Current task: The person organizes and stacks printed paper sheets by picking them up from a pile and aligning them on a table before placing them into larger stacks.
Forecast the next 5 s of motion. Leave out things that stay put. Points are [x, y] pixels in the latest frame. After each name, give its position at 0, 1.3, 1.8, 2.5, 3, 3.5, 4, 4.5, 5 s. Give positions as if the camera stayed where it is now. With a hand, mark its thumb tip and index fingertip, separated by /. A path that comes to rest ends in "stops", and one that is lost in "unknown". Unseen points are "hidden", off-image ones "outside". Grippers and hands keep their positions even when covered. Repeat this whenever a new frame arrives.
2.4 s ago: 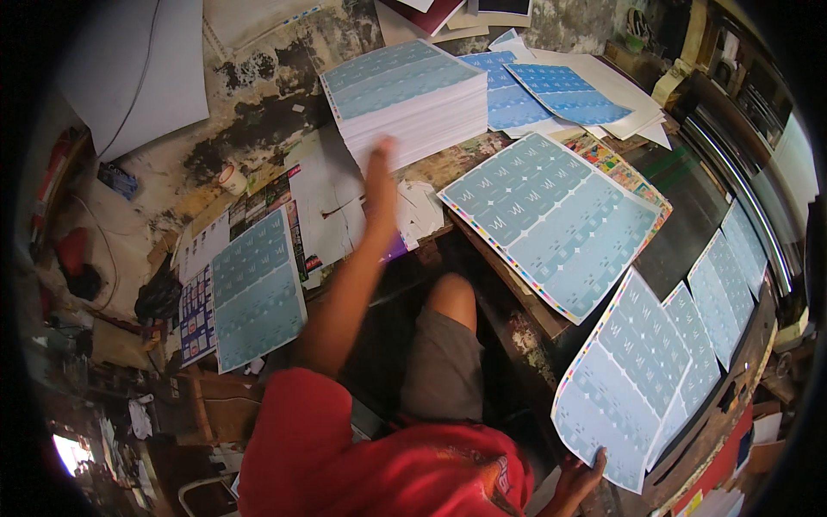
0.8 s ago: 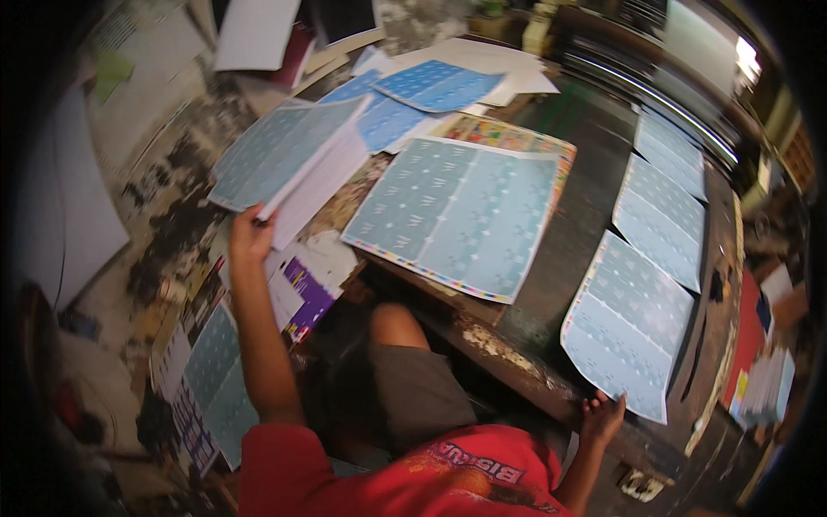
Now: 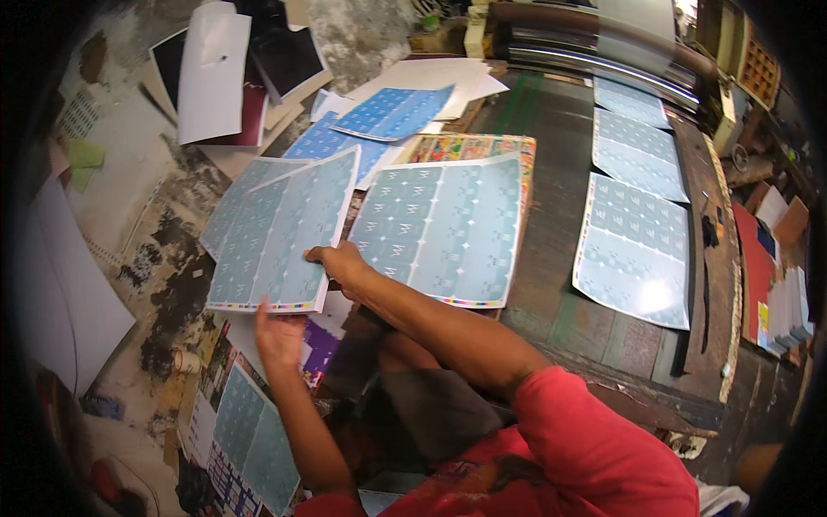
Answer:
batch of teal printed sheets: [284, 233] [448, 233] stops
teal printed sheet: hidden [505, 232] [628, 248] [652, 224] [654, 146] stops
teal printed sheet: hidden hidden [451, 228] [451, 228] [528, 226] [648, 294] [648, 208] stops
teal printed sheet: hidden hidden hidden hidden hidden [451, 227] [490, 225] [609, 324] [621, 341]
left hand: [267, 301]/[271, 288] [499, 326]/[489, 288] [525, 330]/[520, 287] [492, 297]/[492, 286] [523, 322]/[530, 305] [507, 318]/[496, 282] [497, 301]/[506, 299] [365, 342]/[379, 336] [401, 345]/[422, 345]
right hand: [306, 253]/[311, 251] [594, 336]/[523, 374] [596, 314]/[585, 321] [626, 262]/[606, 265] [611, 264]/[586, 268] [607, 348]/[594, 352] [637, 319]/[618, 320] [607, 387]/[593, 391] [610, 407]/[590, 409]

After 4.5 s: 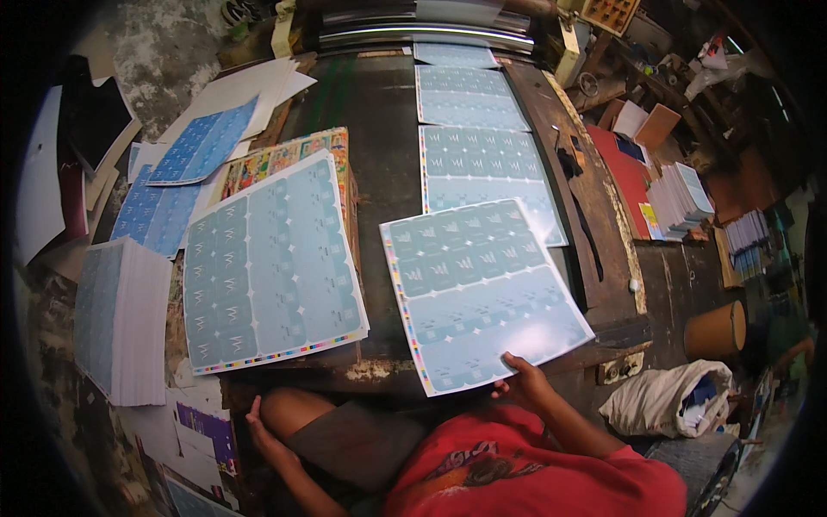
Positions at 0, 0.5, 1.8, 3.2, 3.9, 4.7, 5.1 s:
teal printed sheet: [481, 295] [503, 305] [467, 55] stops
teal printed sheet: [269, 269] [269, 269] [260, 275] [504, 242] [474, 83] stops
teal printed sheet: hidden hidden hidden [259, 272] [478, 288] [517, 295] [518, 263]
left hand: [248, 416]/[258, 401] [286, 395]/[306, 385] [310, 333]/[304, 314] [297, 323]/[306, 312] [405, 369]/[364, 315] [328, 326]/[320, 309] [347, 336]/[328, 315]
right hand: [508, 355]/[496, 362] [522, 369]/[502, 378] outside [511, 304]/[492, 311] [500, 343]/[486, 347] [514, 360]/[496, 366] [520, 322]/[498, 330]

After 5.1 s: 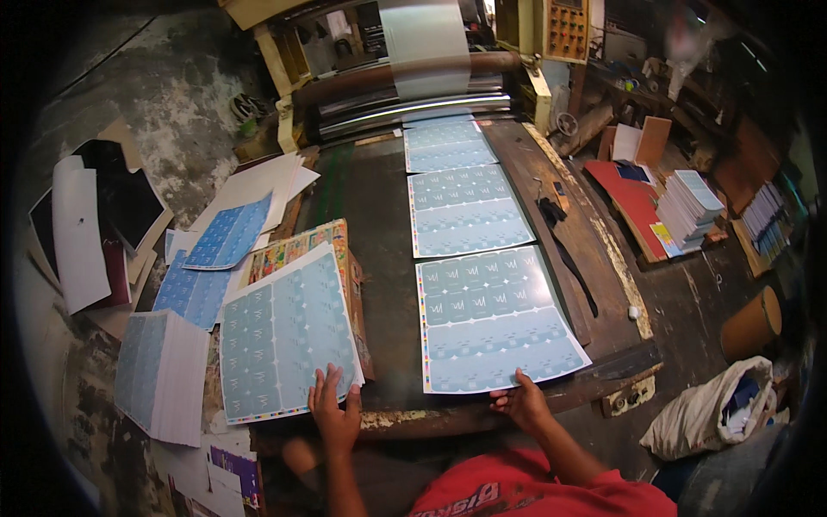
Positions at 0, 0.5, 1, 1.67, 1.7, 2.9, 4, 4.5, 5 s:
teal printed sheet: [494, 318] [451, 242] stops
teal printed sheet: [287, 339] [320, 328] [475, 354] [468, 349] [465, 347] [378, 238] stops
teal printed sheet: hidden hidden [280, 340] [280, 340] [280, 340] [471, 375] [440, 353] [434, 272] [434, 272]
teal printed sheet: hidden hidden hidden hidden hidden [284, 344] [284, 344] [337, 330] [481, 373]
left hand: [353, 389]/[338, 373] [364, 396]/[368, 390] [383, 394]/[351, 364] [350, 378]/[347, 368] [347, 377]/[346, 368] [370, 394]/[348, 371] [356, 383]/[350, 371] [378, 407]/[383, 404] [379, 388]/[352, 368]
right hand: [518, 371]/[499, 381] [509, 363]/[498, 358] [510, 409]/[500, 413] [535, 402]/[516, 410] [534, 398]/[516, 407] [521, 431]/[511, 438] [545, 389]/[535, 393] [535, 386]/[521, 377] [529, 422]/[521, 423]

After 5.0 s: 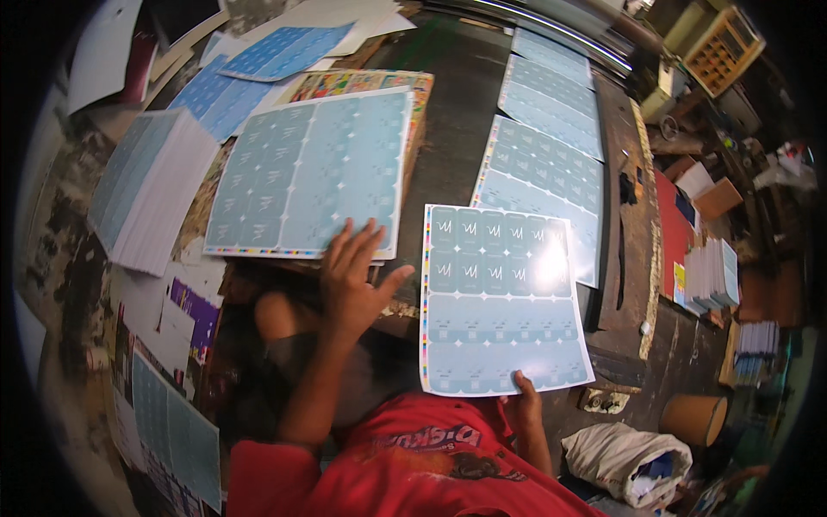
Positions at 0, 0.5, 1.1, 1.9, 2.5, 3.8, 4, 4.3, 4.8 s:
teal printed sheet: [499, 300] [517, 315] [521, 254] [467, 177] [537, 163] [569, 104] stops
teal printed sheet: [313, 178] [313, 178] [313, 178] [290, 186] [292, 171] [556, 226] [556, 209] [573, 143] [573, 143]
teal printed sheet: hidden hidden hidden hidden hidden [311, 175] [311, 175] [310, 167] [518, 262]
left hand: [406, 272]/[387, 236] [390, 261]/[371, 226] [382, 249]/[370, 231] [366, 235]/[370, 240] [365, 249]/[366, 239] [371, 255]/[368, 239] [370, 252]/[367, 238] [337, 242]/[345, 238] [408, 288]/[393, 242]
right hand: [519, 373]/[508, 370] [513, 390]/[496, 389] [544, 351]/[528, 347] [335, 110]/[346, 91] [555, 217]/[565, 207] [530, 280]/[506, 286] [537, 267]/[514, 269] [543, 266]/[525, 264] [508, 328]/[493, 330]

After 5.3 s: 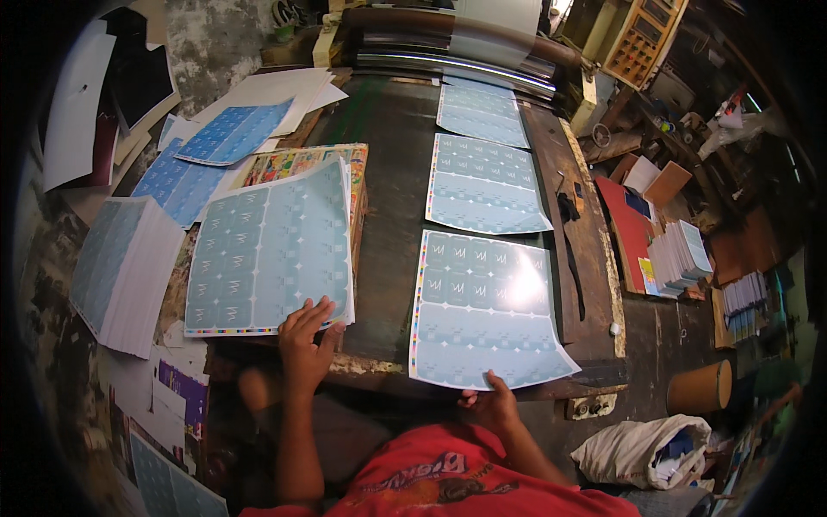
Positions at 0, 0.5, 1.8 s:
teal printed sheet: [485, 310] [484, 262] [483, 191]
teal printed sheet: [269, 253] [269, 253] [479, 321]
left hand: [342, 326]/[330, 307] [326, 310]/[325, 305] [359, 338]/[330, 294]
right hand: [491, 373]/[470, 379] [495, 324]/[472, 330] [479, 389]/[465, 393]

